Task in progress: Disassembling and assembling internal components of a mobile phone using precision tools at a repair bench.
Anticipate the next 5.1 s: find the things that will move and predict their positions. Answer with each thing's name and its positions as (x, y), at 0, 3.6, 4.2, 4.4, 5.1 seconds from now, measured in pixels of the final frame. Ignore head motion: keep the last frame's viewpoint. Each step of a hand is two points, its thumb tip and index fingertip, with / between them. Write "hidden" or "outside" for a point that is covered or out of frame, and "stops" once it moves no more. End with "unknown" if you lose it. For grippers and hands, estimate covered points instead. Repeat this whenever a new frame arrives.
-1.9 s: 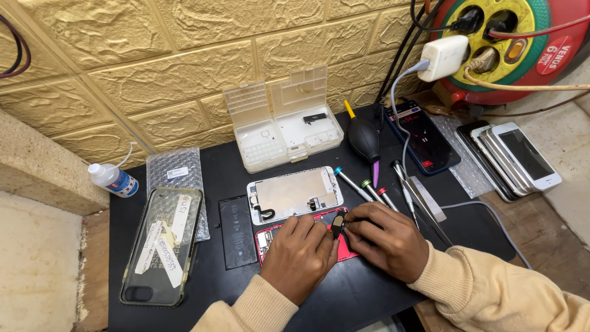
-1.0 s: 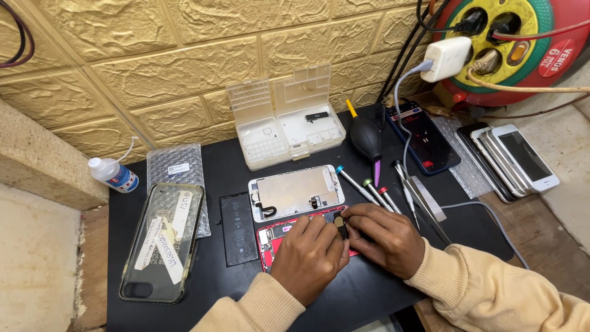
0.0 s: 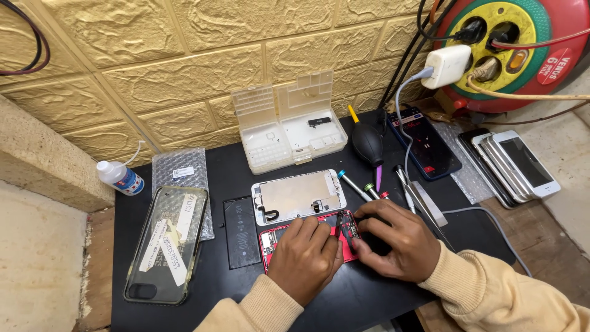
small black speaker module: (349, 231) (316, 131) (314, 129) (318, 126) (318, 126)
right hand: (354, 236)/(359, 230) (327, 128)/(322, 126) (335, 136)/(322, 129) (338, 149)/(328, 142) (337, 230)/(338, 224)

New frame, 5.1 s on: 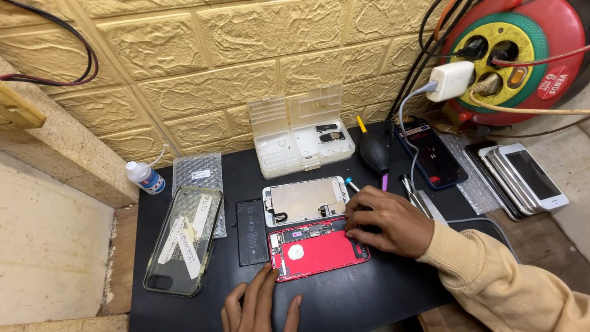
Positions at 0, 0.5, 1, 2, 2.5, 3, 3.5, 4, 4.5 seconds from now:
right hand: (347, 235)/(348, 229) (344, 229)/(349, 225) (334, 241)/(323, 231) (350, 270)/(343, 217) (352, 268)/(344, 216) (348, 270)/(342, 217) (290, 142)/(289, 139) (279, 142)/(281, 139) (276, 145)/(284, 141)

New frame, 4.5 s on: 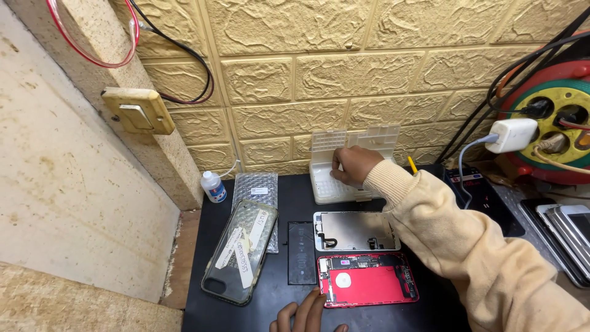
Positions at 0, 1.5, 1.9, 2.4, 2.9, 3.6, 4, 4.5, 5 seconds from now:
metal SIM eject pin: hidden (334, 174) hidden hidden hidden (340, 164) (389, 225) (418, 273) (425, 266)
left hand: (348, 320)/(324, 294) (348, 319)/(324, 293) (349, 319)/(324, 292) (348, 320)/(324, 292) (346, 320)/(323, 293) (346, 322)/(325, 297) (350, 309)/(322, 284) (351, 300)/(317, 267) (357, 299)/(322, 267)
right hand: (331, 173)/(339, 171) (334, 167)/(337, 168) (330, 174)/(335, 172) (326, 171)/(336, 167) (330, 176)/(334, 173) (335, 172)/(337, 170) (390, 230)/(387, 220) (423, 276)/(421, 280) (430, 271)/(428, 272)

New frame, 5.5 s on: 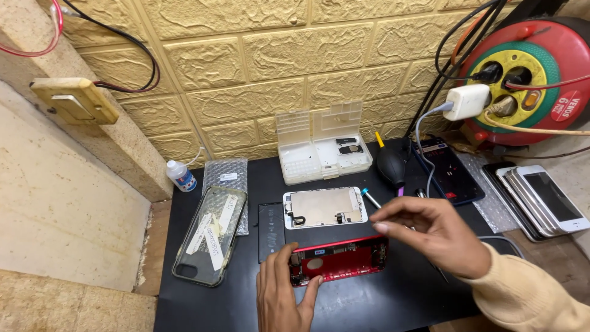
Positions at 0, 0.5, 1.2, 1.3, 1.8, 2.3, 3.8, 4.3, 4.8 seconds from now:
red phone housing: (338, 261) (338, 265) (338, 266) (338, 266) (339, 266) (340, 266) (310, 282) (319, 268) (323, 236)
metal SIM eject pin: (372, 222) (337, 243) (333, 245) (333, 245) (332, 246) (333, 248) (329, 258) (337, 240) (343, 217)
left hand: (319, 274)/(297, 246) (318, 276)/(298, 254) (319, 276)/(297, 254) (320, 277)/(298, 253) (318, 276)/(298, 253) (318, 277)/(299, 254) (270, 256)/(275, 238) (308, 244)/(284, 222) (321, 210)/(307, 199)
right hand: (378, 230)/(371, 221) (339, 241)/(340, 238) (336, 246)/(334, 243) (337, 247)/(334, 244) (334, 249)/(337, 247) (335, 252)/(339, 249) (332, 257)/(338, 253) (343, 241)/(344, 238) (348, 214)/(349, 213)

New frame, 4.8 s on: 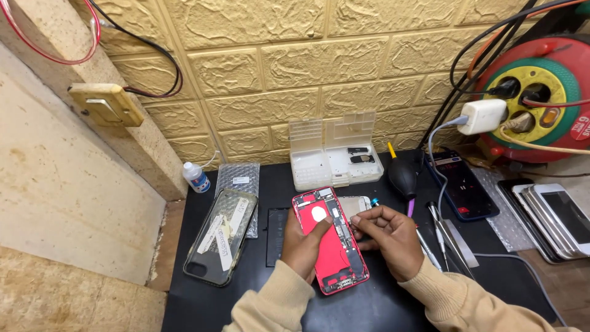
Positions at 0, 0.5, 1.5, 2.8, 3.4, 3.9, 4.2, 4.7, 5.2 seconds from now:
red phone housing: (330, 241) (325, 242) (315, 265) (325, 261) stops
metal SIM eject pin: (351, 222) (345, 224) (335, 173) hidden hidden hidden hidden hidden hidden
red SIM tray: hidden hidden hidden hidden (320, 227) (326, 194) (316, 157) (312, 157) (309, 158)
left hand: (329, 215)/(316, 203) (325, 217)/(311, 205) (285, 243)/(284, 229) (288, 268)/(297, 242) (294, 266)/(298, 242) (295, 269)/(298, 245) (296, 269)/(299, 251) (296, 269)/(301, 251) (294, 273)/(300, 245)
right hand: (356, 220)/(357, 219) (350, 223)/(352, 221) (336, 173)/(340, 173) (325, 229)/(322, 233) (330, 228)/(329, 230) (336, 193)/(335, 199) (322, 154)/(326, 154) (320, 152)/(323, 154) (353, 308)/(344, 233)

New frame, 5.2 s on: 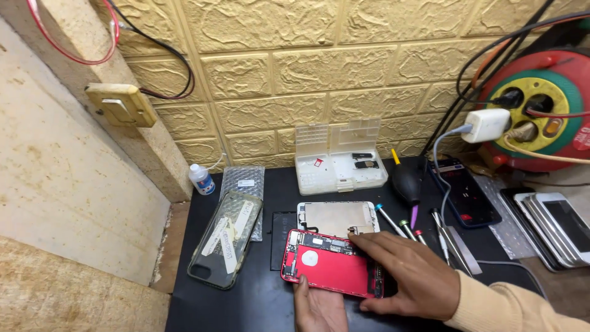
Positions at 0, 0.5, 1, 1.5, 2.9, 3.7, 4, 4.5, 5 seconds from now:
red phone housing: (333, 265) (352, 270) (353, 271) (350, 268) (348, 300) (335, 289) (336, 284) (339, 273) (342, 271)
left hand: (300, 275)/(307, 248) (335, 299)/(305, 245) (334, 297)/(307, 254) (324, 296)/(310, 278) outside (337, 331)/outside (338, 325)/outside (341, 313)/(319, 322) (341, 315)/(322, 324)
right hand: (360, 311)/(351, 237) (381, 299)/(358, 240) (382, 299)/(366, 243) (382, 298)/(367, 243) (386, 292)/(372, 254) (363, 265)/(355, 242) (360, 258)/(353, 238) (362, 252)/(354, 235) (362, 253)/(358, 237)

